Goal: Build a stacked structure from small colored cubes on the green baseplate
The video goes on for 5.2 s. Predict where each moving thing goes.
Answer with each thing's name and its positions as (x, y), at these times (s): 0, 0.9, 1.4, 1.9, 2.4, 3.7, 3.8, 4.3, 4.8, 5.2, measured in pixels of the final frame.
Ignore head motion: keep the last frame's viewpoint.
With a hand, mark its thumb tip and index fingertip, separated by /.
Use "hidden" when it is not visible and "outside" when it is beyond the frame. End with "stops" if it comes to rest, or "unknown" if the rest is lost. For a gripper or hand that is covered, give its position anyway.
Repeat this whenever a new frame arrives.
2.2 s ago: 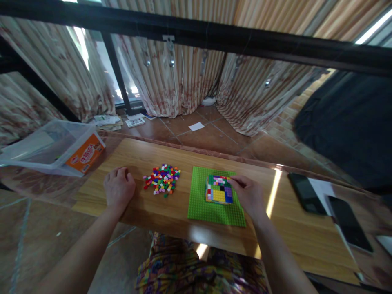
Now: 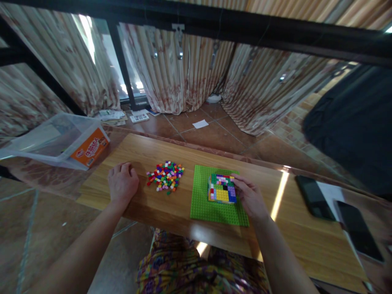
right hand: (233, 180)/(231, 176) (244, 169)/(239, 169) (214, 175)/(213, 168) (212, 183)/(216, 173) (170, 186)/(169, 182) (156, 181)/(156, 183) (158, 178)/(157, 181) (181, 183)/(182, 182) (182, 181)/(183, 182) (176, 178)/(177, 178)

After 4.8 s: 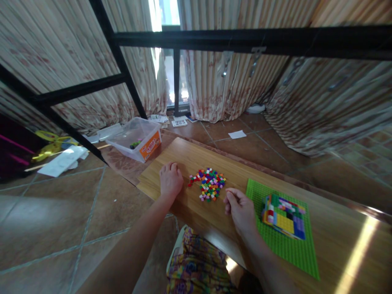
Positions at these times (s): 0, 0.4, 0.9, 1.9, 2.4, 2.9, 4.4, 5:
right hand: (227, 191)/(224, 191) (218, 186)/(217, 186) (202, 189)/(200, 189) (203, 188)/(201, 190) (197, 187)/(194, 187) (195, 187)/(193, 189) (199, 182)/(198, 183) (198, 187)/(198, 188)

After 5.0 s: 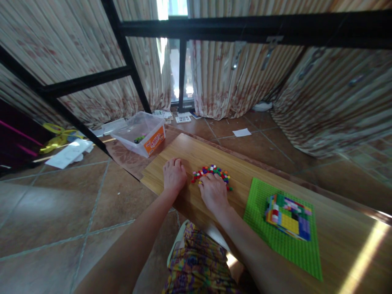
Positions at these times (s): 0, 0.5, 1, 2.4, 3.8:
small blue cube: hidden hidden hidden (243, 192) (310, 210)
right hand: (201, 184)/(201, 184) (214, 183)/(211, 184) (226, 187)/(225, 187) (250, 192)/(241, 189) (307, 211)/(304, 211)

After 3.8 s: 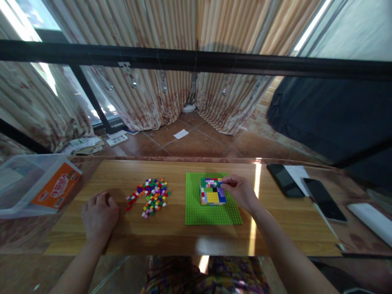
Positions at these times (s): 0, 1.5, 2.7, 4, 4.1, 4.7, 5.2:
right hand: (220, 184)/(220, 185) (220, 183)/(220, 180) (158, 211)/(157, 212) (214, 199)/(215, 195) (223, 195)/(224, 193) (221, 188)/(218, 188) (217, 185)/(212, 188)

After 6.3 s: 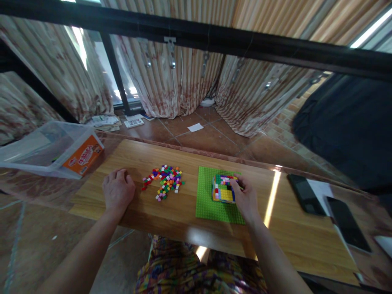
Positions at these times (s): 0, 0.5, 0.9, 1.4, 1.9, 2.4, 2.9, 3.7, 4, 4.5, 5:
right hand: (232, 179)/(232, 175) (238, 178)/(237, 174) (188, 197)/(184, 197) (178, 197)/(176, 200) (238, 189)/(236, 190) (233, 184)/(233, 184) (232, 184)/(234, 177) (237, 183)/(238, 176) (230, 186)/(229, 182) (179, 189)/(180, 191) (189, 197)/(186, 198)

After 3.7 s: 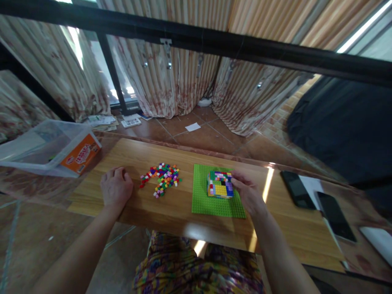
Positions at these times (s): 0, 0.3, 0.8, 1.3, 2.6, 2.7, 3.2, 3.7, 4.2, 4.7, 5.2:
small green cube: (181, 180) (181, 180) (181, 180) (181, 180) (181, 180) (181, 180) (181, 180) (181, 180) (181, 180) (179, 182) (223, 184)
right hand: (232, 179)/(233, 173) (224, 182)/(224, 178) (176, 187)/(177, 189) (186, 193)/(183, 195) (234, 180)/(231, 179) (234, 179)/(232, 179) (229, 176)/(228, 175) (228, 176)/(227, 174) (198, 188)/(194, 186) (181, 183)/(177, 185) (225, 185)/(222, 183)

